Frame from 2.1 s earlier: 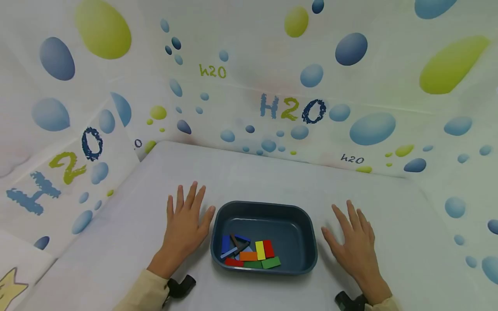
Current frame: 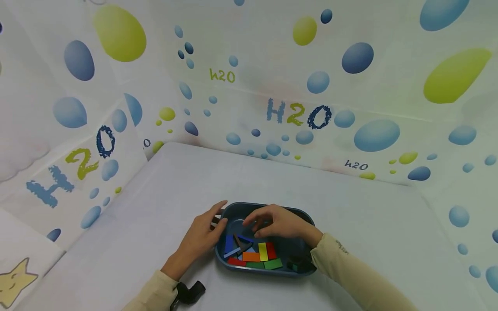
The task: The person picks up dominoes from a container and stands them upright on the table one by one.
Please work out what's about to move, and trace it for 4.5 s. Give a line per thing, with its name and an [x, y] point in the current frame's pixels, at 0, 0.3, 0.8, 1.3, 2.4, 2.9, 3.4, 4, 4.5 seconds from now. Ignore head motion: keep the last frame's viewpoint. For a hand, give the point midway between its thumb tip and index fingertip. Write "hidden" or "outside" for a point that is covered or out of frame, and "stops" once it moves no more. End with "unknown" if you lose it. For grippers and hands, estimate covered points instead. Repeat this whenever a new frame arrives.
dark blue domino: [246, 239] [246, 239] [246, 239] [246, 239] [246, 243] [246, 237] [250, 227] [265, 215] [278, 210]
right hand: [243, 229] [244, 232] [242, 239] [238, 243] [237, 246] [238, 240] [241, 230] [255, 218] [269, 212]

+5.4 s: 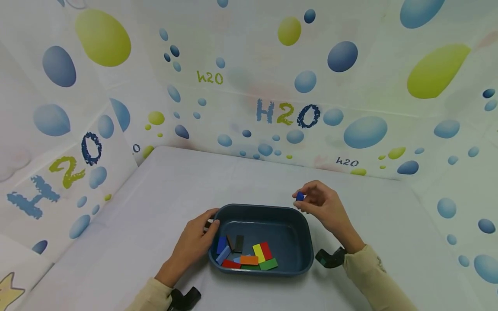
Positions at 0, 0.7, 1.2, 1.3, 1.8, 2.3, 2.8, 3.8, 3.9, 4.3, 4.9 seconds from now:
dark blue domino: [300, 197] [319, 196] [323, 198] [323, 199] [322, 202] [321, 204] stops
right hand: [292, 199] [310, 196] [314, 197] [314, 197] [313, 201] [312, 204] [311, 206] [299, 192] [292, 194] [266, 201] [248, 217]

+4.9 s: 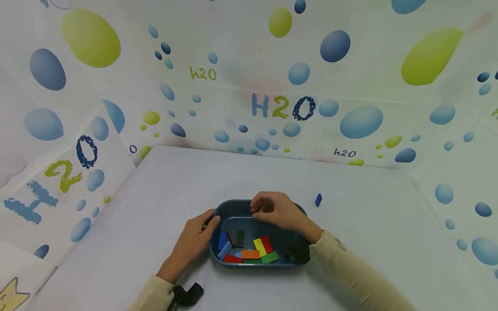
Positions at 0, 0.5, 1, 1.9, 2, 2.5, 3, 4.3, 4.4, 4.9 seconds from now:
orange domino: [251, 254] [251, 254] [251, 254] [251, 254] [251, 254] [248, 254] [246, 255] [246, 247] [246, 247] [246, 240]
right hand: [247, 213] [244, 217] [244, 230] [248, 249] [249, 250] [248, 253] [244, 256] [240, 249] [240, 248] [238, 242]

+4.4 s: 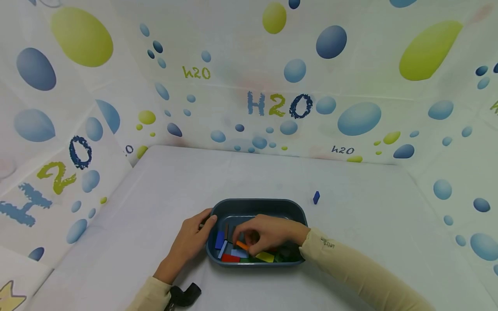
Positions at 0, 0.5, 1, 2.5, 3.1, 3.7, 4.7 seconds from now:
orange domino: [242, 246] [242, 239] [245, 226] [277, 203] [296, 190] [315, 184] [328, 184]
right hand: [236, 248] [234, 242] [236, 229] [267, 204] [286, 192] [305, 185] [319, 185]

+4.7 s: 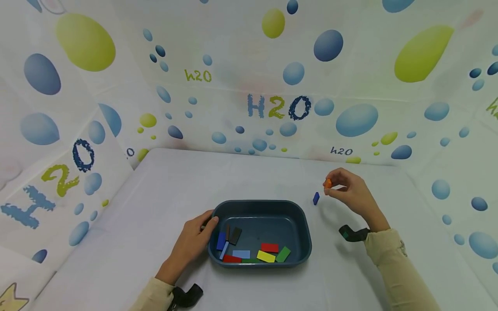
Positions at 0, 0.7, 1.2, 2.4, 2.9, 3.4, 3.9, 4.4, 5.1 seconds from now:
orange domino: [328, 184] [326, 190] [325, 193] [322, 197] stops
right hand: [318, 185] [318, 190] [317, 195] [316, 197] [321, 195] [322, 191] [298, 189] [274, 192] [252, 212]

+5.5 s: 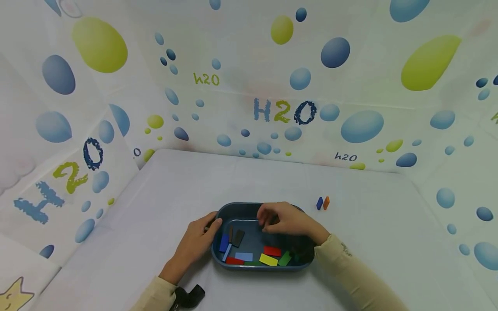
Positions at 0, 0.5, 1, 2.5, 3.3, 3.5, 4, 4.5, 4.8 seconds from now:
red domino: [272, 251] [272, 251] [268, 251] [267, 246] [262, 232] [263, 225] [271, 214] [281, 209] [288, 206]
right hand: [255, 225] [257, 241] [256, 248] [257, 245] [254, 233] [255, 227] [263, 216] [273, 210] [280, 207]

